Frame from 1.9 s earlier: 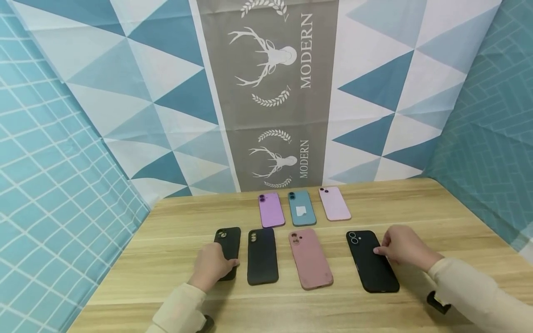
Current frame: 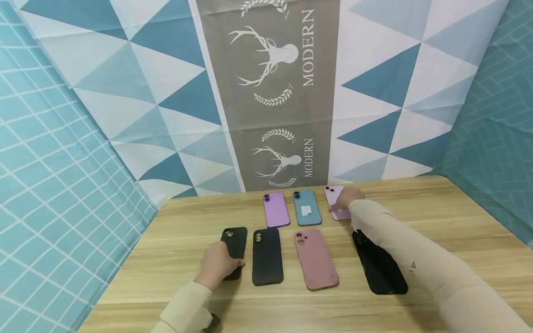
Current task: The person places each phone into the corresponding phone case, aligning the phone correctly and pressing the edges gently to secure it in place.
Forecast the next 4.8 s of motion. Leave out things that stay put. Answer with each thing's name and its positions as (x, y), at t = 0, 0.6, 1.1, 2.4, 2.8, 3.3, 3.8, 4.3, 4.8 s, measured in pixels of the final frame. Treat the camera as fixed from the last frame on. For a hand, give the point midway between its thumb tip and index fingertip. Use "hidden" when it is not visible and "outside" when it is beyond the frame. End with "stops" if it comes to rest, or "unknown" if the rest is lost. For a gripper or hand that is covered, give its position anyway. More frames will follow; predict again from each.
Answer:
left hand: (231, 265) (232, 265) (231, 265) (225, 256) (225, 264) (225, 260) (222, 249) (222, 253) (224, 241)
right hand: (334, 205) (335, 205) (338, 203) (344, 205) stops

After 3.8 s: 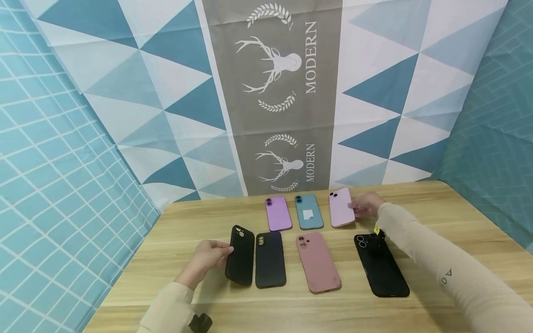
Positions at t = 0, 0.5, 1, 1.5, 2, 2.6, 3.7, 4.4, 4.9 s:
black phone case with diagonal camera holes: (241, 256) (239, 257) (241, 247) (253, 234) (260, 229) (265, 228) (285, 228) (297, 227) (298, 226)
pale pink phone: (341, 207) (345, 207) (344, 206) (335, 207) (329, 209) (319, 217) (314, 227) (314, 230) (299, 258)
left hand: (225, 252) (226, 255) (227, 244) (239, 232) (246, 228) (251, 227) (269, 228) (278, 226) (279, 226)
right hand: (348, 207) (352, 206) (349, 207) (340, 207) (334, 209) (325, 215) (318, 227) (308, 231) (303, 232)

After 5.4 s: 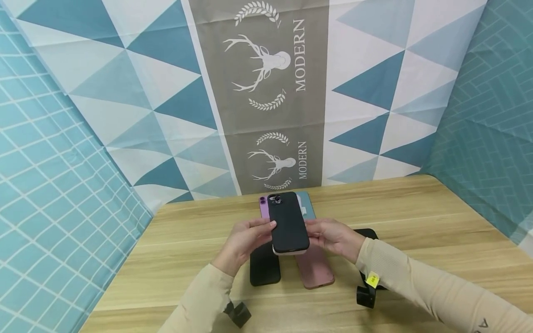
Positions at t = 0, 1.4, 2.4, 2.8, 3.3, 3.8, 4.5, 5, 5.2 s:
left hand: (270, 224) (268, 223) (271, 229) (268, 228) (270, 226) (277, 237) (277, 241) (279, 246) (279, 247)
right hand: (296, 226) (292, 228) (294, 226) (291, 238) (291, 244) (294, 240) (295, 235) stops

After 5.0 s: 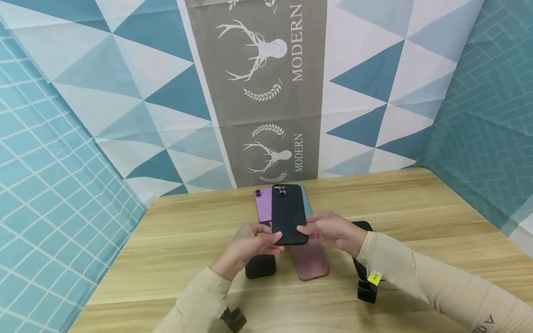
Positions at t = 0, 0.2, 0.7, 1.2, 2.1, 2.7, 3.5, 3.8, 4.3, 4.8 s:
black phone case with diagonal camera holes: (289, 215) (290, 215) (288, 215) (286, 217) (286, 227) (287, 234) (286, 238) (285, 240) (286, 242) (291, 247)
left hand: (275, 239) (275, 240) (273, 234) (270, 235) (270, 234) (270, 242) (266, 231) stops

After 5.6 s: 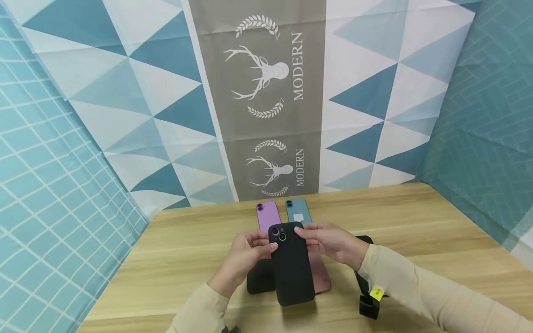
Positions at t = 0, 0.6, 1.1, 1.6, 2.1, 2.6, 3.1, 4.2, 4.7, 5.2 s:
black phone case with diagonal camera holes: (291, 263) (295, 267) (296, 271) (293, 273) (297, 278) (299, 278) (293, 275) (292, 257) (290, 249) (284, 246)
right hand: (290, 233) (290, 236) (289, 239) (285, 238) (288, 239) (289, 237) (287, 242) stops

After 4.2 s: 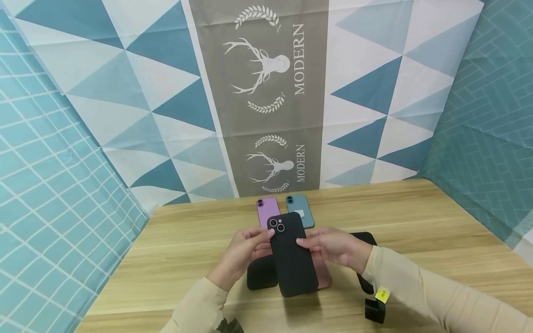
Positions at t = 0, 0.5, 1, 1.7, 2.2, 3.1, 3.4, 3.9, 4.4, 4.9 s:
black phone case with diagonal camera holes: (292, 253) (291, 246) (284, 243) (249, 247) (223, 260) (220, 264) stops
left hand: (270, 235) (277, 243) (270, 239) (237, 244) (210, 257) (206, 263) (207, 261) (202, 265) (204, 259) (249, 259)
right hand: (289, 244) (289, 238) (291, 241) (316, 228) (320, 209) (303, 202) (304, 203) (301, 207) (293, 213) (293, 212)

